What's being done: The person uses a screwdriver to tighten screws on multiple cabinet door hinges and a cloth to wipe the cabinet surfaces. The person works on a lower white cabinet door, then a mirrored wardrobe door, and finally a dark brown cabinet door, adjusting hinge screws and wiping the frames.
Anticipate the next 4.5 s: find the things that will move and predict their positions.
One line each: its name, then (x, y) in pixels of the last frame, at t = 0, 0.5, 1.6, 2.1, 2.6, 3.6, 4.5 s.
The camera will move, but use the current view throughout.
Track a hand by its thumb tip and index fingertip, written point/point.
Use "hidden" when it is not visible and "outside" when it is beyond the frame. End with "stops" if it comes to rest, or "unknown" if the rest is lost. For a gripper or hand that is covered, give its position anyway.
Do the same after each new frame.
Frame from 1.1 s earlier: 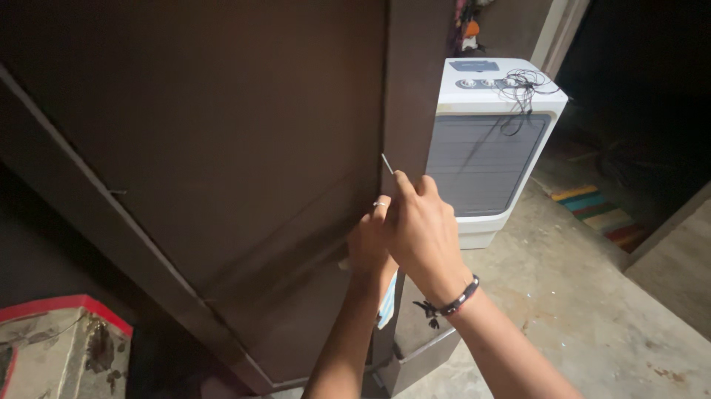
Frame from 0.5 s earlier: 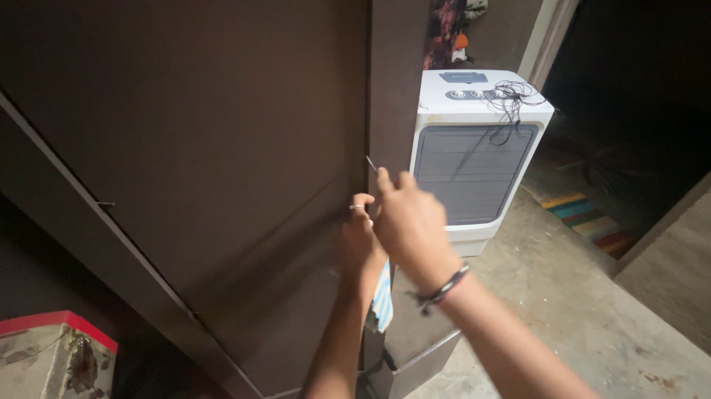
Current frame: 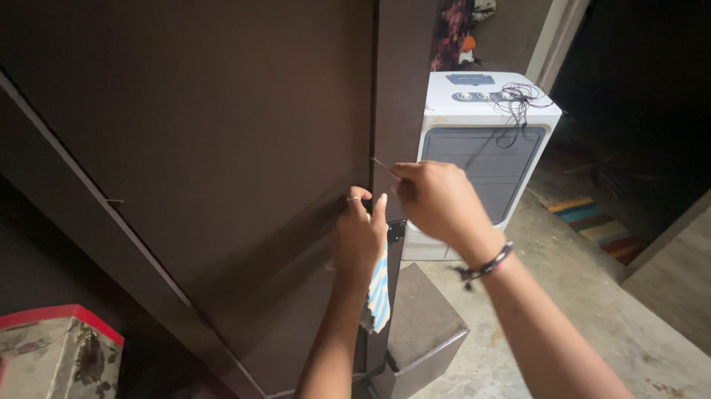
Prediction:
small thin metal screwdriver: (387, 168) (384, 162) (395, 165) (383, 173) (359, 187) (317, 210) (212, 166)
blue and white striped cloth: (378, 293) (375, 288) (369, 289) (360, 296) (325, 281) (387, 227) (345, 115)
left hand: (382, 198)/(367, 195) (380, 193)/(367, 192) (383, 186)/(366, 192) (380, 200)/(362, 185) (347, 205)/(339, 196) (330, 216)/(344, 219) (221, 166)/(253, 178)
right hand: (400, 185)/(393, 169) (400, 178)/(390, 165) (410, 176)/(411, 167) (390, 190)/(392, 184) (413, 213)/(416, 210) (352, 262)/(351, 240) (322, 162)/(295, 133)

